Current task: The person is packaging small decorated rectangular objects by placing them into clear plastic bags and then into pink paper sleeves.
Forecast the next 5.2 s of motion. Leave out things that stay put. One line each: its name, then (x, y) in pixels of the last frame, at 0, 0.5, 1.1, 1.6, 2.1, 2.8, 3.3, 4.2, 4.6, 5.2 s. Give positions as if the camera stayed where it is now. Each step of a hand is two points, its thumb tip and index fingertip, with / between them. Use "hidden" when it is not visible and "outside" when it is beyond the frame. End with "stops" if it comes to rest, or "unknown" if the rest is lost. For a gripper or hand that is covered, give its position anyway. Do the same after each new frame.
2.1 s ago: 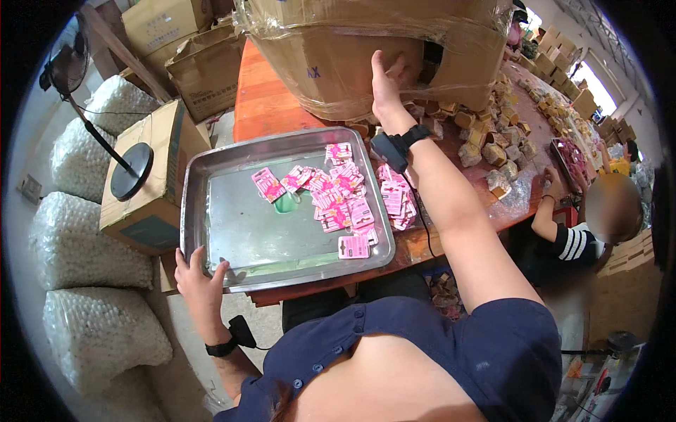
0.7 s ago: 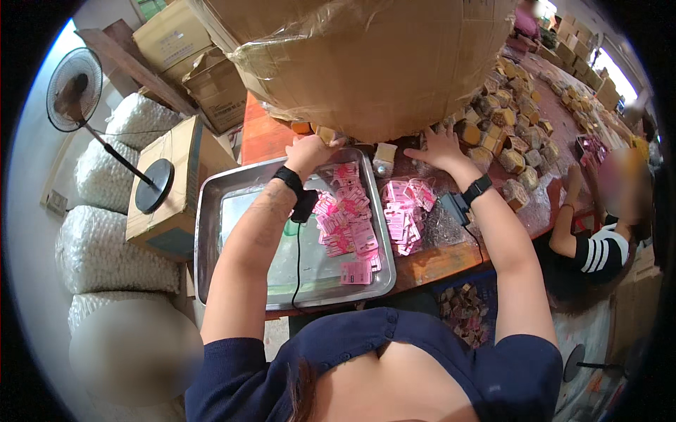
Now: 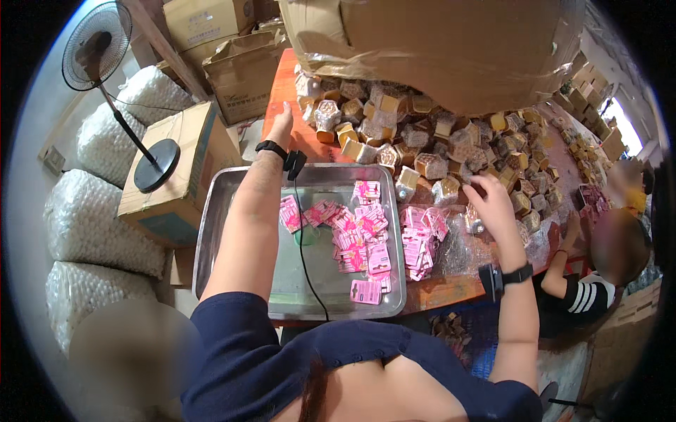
pink paper tag: hidden hidden hidden hidden hidden (440, 229) (441, 231) (445, 253) hidden hidden
left hand: (290, 108)/(285, 117) (289, 98)/(285, 106) (291, 96)/(282, 105) (356, 123)/(349, 119) (423, 236)/(426, 219) (438, 200)/(451, 183) (443, 218)/(455, 190) (455, 237)/(466, 212) (458, 244)/(464, 227) (454, 253)/(469, 230)
right hand: (466, 188)/(473, 179) (511, 241)/(514, 237) (499, 244)/(505, 235) (457, 241)/(466, 229) (456, 253)/(454, 250) (473, 230)/(474, 230) (471, 257)/(469, 255) (465, 237)/(466, 231) (466, 241)/(463, 233) (470, 248)/(468, 245)

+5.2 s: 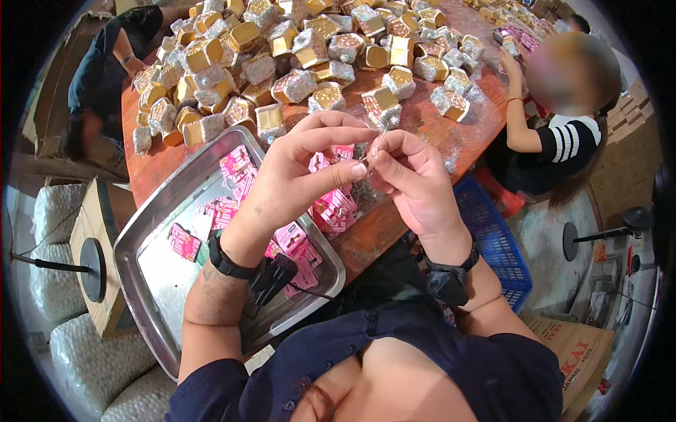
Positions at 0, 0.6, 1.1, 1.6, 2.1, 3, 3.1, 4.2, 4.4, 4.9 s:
gingerbread house ornament: (381, 107) (381, 107) (381, 107) (381, 107) (381, 107) (381, 107) (381, 107) (384, 101) (402, 69) (406, 107)
pink paper tag: hidden (361, 176) (361, 172) (347, 164) (335, 156) (350, 196) (343, 190) (338, 184) (334, 186) (340, 225)
left hand: (362, 176)/(367, 133) (358, 171)/(358, 152) (345, 149)/(338, 143) (359, 163)/(357, 146) (336, 137)/(331, 132) (353, 155)/(359, 141) (355, 154)/(360, 142) (344, 143)/(348, 142) (344, 145)/(342, 145) (359, 173)/(360, 170)
right hand: (380, 157)/(376, 155) (375, 160)/(377, 158) (379, 152)/(379, 148) (373, 164)/(377, 155) (383, 159)/(385, 155) (367, 178)/(378, 155) (367, 181)/(377, 144) (375, 96)/(390, 79) (423, 73)/(418, 53) (455, 110)/(418, 85)

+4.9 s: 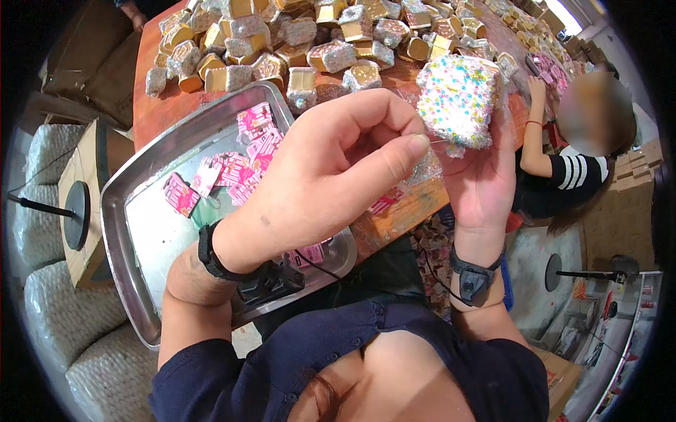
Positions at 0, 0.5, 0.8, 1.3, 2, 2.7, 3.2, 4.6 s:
gingerbread house ornament: (459, 101) (468, 107) (469, 108) (503, 127) (512, 129) (489, 112) (453, 116) (536, 198)
pink paper tag: (387, 199) (375, 203) (372, 206) (371, 217) (377, 215) hidden hidden (481, 188)
left hand: (423, 149)/(418, 147) (418, 147)/(411, 145) (421, 149)/(414, 146) (423, 147)/(416, 152) (422, 144)/(418, 150) (415, 121)/(405, 121) (391, 112)/(393, 98) (378, 166)/(382, 138)
right hand: (504, 118)/(474, 84) (508, 125)/(484, 90) (507, 126)/(484, 92) (526, 160)/(535, 116) (536, 166)/(533, 117) (508, 149)/(524, 105) (481, 129)/(458, 97) (544, 203)/(542, 179)

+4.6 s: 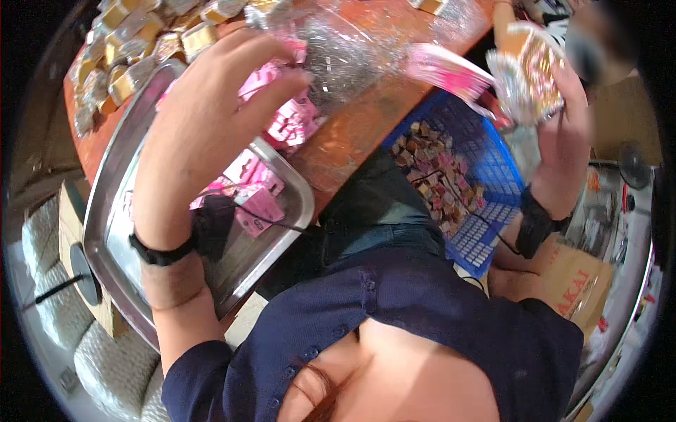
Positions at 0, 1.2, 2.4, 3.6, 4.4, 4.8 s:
pink paper tag: hidden (266, 40) (318, 65) (291, 119) (286, 133) (277, 110)
left hand: (292, 84)/(288, 51) (236, 21)/(237, 16) (286, 43)/(275, 32) (312, 61)/(321, 68) (304, 49)/(319, 58) (266, 27)/(278, 34)
right hand: (539, 77)/(526, 49) (360, 25)/(358, 18) (322, 4)/(333, 14) (320, 69)/(319, 42) (329, 58)/(333, 39) outside

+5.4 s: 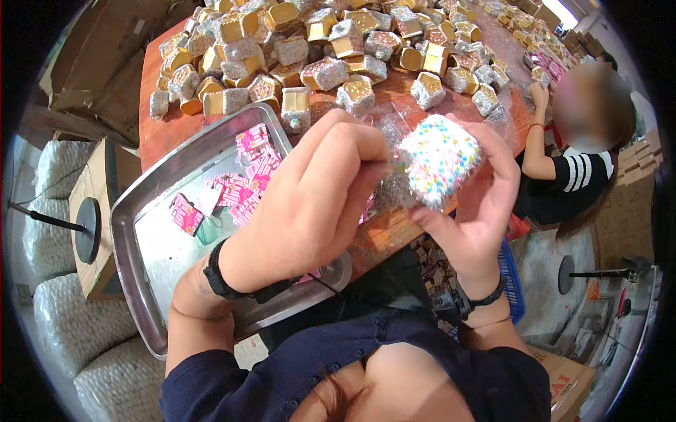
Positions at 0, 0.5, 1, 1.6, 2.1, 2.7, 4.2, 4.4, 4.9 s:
gingerbread house ornament: (439, 160) (453, 164) (452, 170) (456, 171) (451, 193) hidden hidden hidden hidden
pink paper tag: hidden hidden hidden hidden hidden hidden (361, 196) (359, 201) (372, 177)
left hand: (366, 162)/(375, 155) (378, 179)/(388, 171) unknown
right hand: (408, 212)/(473, 126) (419, 227)/(491, 134) (421, 220)/(496, 141) (424, 198)/(495, 165) (430, 208)/(482, 195) (440, 205)/(444, 171) (411, 177)/(415, 173) (400, 188)/(408, 182) (402, 193)/(403, 180)

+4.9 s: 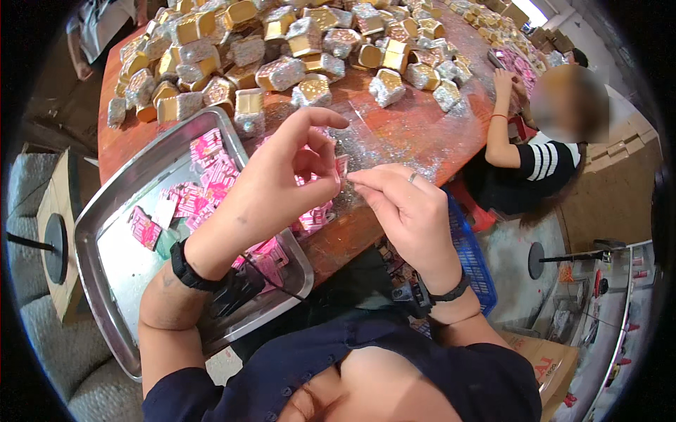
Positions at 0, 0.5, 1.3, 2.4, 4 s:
gingerbread house ornament: (387, 88) (387, 88) (387, 88) (388, 88) (418, 150)
pink paper tag: (330, 179) (337, 200) (348, 234) (329, 240) (336, 243)
left hand: (337, 188)/(345, 130) (358, 173)/(360, 168) (378, 215)/(381, 213) (356, 178)/(353, 182) (354, 167)/(352, 173)
right hand: (362, 194)/(362, 181) (371, 182)/(381, 172) (386, 194)/(395, 191) (391, 83)/(405, 69) (401, 186)/(468, 112)

